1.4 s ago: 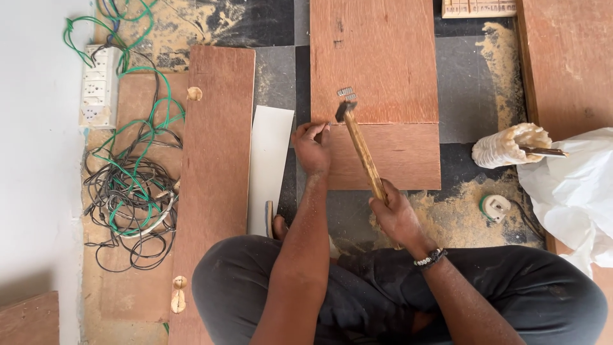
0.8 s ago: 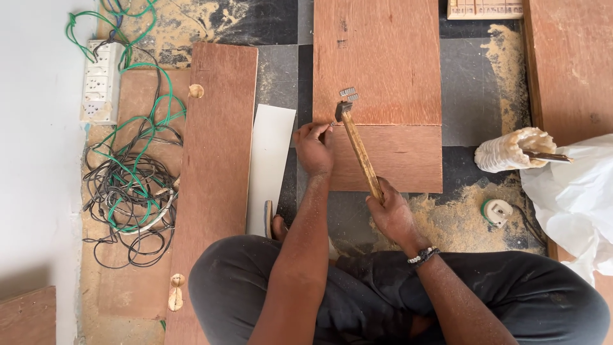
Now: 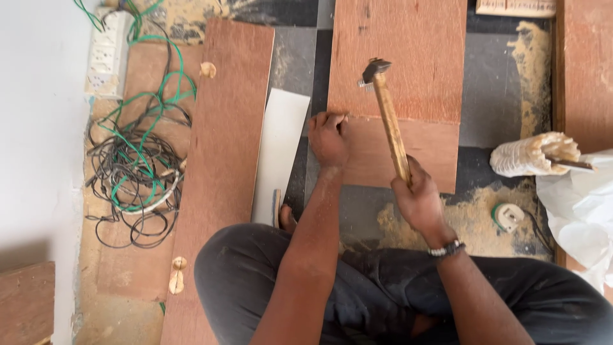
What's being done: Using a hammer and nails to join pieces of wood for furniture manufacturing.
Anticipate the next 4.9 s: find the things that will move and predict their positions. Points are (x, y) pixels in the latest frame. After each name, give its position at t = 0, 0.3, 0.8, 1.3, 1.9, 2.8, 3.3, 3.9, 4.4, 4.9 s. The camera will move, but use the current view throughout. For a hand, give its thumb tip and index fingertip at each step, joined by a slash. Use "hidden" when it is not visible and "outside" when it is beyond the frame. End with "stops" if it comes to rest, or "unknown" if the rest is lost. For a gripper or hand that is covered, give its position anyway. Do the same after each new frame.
wooden-handled hammer: (391, 123) (378, 139) (380, 136) (393, 120) (379, 144) (396, 127) (370, 143) (467, 71) (435, 60) (434, 58)
left hand: (346, 121)/(342, 119) (347, 120)/(341, 120) (346, 119)/(341, 120) (347, 121)/(342, 121) (354, 135)/(323, 117) (363, 159)/(315, 138) (360, 157)/(314, 136) (360, 155)/(313, 133) (362, 152)/(314, 130) (364, 149)/(314, 127)
right hand: (397, 179)/(398, 158) (389, 188)/(393, 167) (392, 188)/(396, 166) (399, 180)/(400, 158) (387, 195)/(388, 181) (394, 174)/(395, 174) (382, 188)/(386, 181) (414, 153)/(412, 149) (405, 152)/(401, 143) (399, 147)/(399, 141)

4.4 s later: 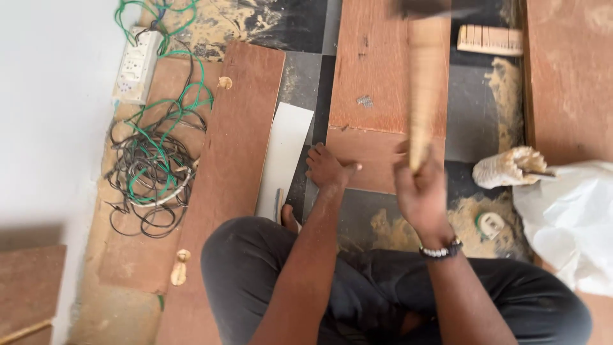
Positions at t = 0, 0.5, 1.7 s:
wooden-handled hammer: (424, 86) (423, 86) (383, 150)
right hand: (399, 161)/(396, 154) (394, 157)/(394, 153) (386, 184)/(396, 174)

